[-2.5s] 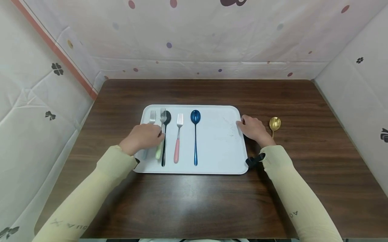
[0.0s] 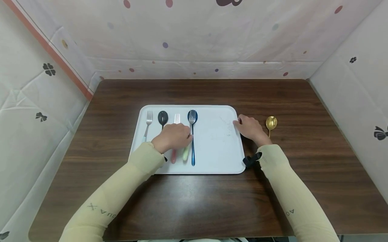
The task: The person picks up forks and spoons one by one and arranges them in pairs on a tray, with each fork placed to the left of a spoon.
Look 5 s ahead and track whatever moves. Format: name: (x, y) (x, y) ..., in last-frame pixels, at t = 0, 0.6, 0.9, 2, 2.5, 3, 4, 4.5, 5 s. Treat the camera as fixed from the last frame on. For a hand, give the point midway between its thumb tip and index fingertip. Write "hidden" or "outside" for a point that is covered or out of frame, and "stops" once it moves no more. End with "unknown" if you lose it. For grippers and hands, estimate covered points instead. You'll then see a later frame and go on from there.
green-handled fork: (189, 135) (197, 135) (200, 135) (205, 136) stops
left hand: (189, 139) (197, 139) (200, 140) (207, 139) (207, 140) (208, 140) (209, 140) (209, 139) (205, 137)

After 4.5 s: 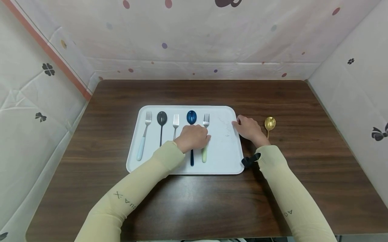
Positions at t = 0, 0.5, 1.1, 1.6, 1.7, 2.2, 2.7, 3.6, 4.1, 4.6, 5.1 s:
left hand: (207, 140) (204, 137) (192, 134) (174, 132) (172, 132) (156, 129) (144, 128) (134, 129) stops

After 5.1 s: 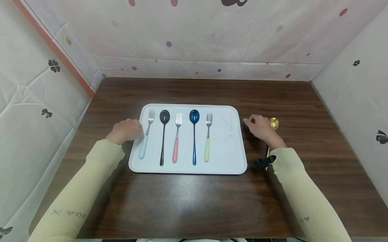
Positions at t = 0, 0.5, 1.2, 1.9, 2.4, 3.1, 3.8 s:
gold spoon: (270, 143) (270, 143) (270, 143) (270, 143) (270, 143) (267, 143) (260, 141)
right hand: (248, 122) (258, 124) (268, 131) (276, 136) (275, 137) (274, 137) (266, 134)

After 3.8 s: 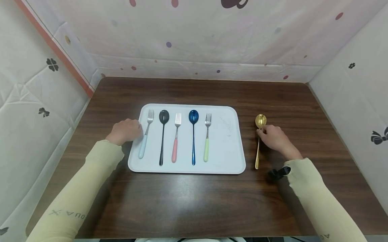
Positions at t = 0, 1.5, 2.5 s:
gold spoon: (259, 141) (231, 137) (229, 138)
right hand: (264, 135) (234, 130) (231, 130)

